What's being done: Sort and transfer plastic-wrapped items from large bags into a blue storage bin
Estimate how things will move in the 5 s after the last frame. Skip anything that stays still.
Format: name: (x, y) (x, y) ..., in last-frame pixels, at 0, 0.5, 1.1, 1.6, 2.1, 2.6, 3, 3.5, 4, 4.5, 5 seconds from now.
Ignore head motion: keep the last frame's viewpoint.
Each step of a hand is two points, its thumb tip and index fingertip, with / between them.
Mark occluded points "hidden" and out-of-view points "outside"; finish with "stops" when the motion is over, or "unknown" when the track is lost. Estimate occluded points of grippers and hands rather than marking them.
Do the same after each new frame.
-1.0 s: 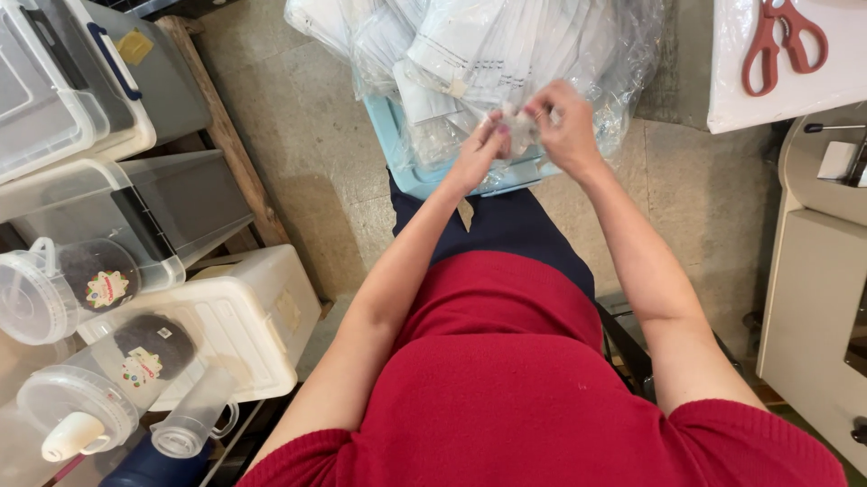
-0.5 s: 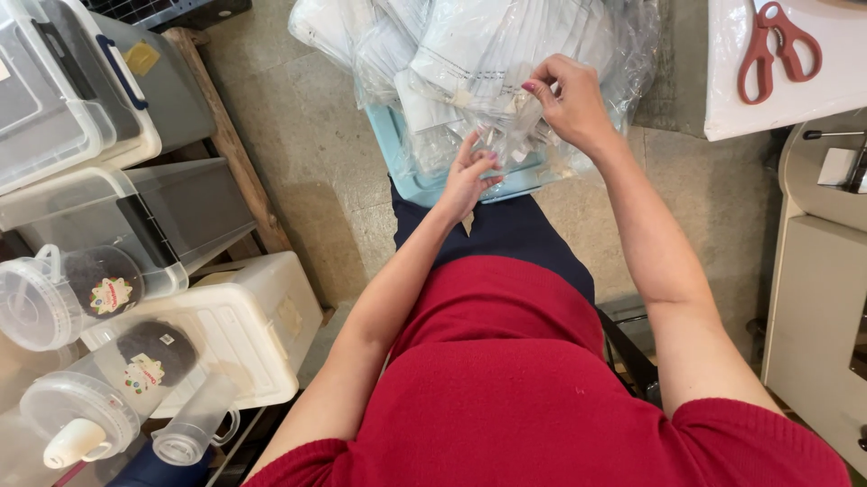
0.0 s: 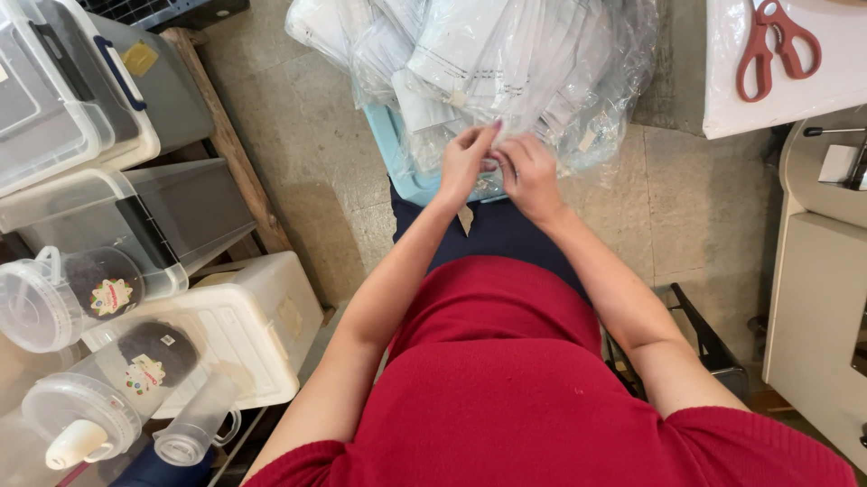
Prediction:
red-handled scissors: (772, 23) (772, 23) (772, 23) (772, 23) (770, 20) (771, 19) (723, 74) (567, 158) (546, 143) (540, 152) (522, 147)
small piece of whitish tape: (485, 129) (484, 121) (481, 128) (485, 137) (491, 145) (499, 145) (498, 146) (493, 150) (494, 154) (490, 158) (497, 170)
left hand: (503, 133)/(501, 133) (494, 121)/(496, 121) (487, 133)/(488, 140) (491, 147)/(497, 143) (498, 157)/(497, 148) (508, 156)/(507, 145) (507, 157)/(472, 132) (504, 163)/(479, 136) (502, 167)/(479, 136) (497, 169)/(489, 150) (504, 184)/(499, 158)
right hand: (491, 150)/(496, 151) (518, 126)/(504, 119) (502, 114)/(505, 116) (499, 108)/(507, 122) (744, 60)/(768, 47) (764, 86)/(795, 45) (715, 126)/(731, 114) (586, 166)/(594, 184) (569, 157)/(582, 161) (557, 166)/(569, 172) (538, 161)/(552, 167)

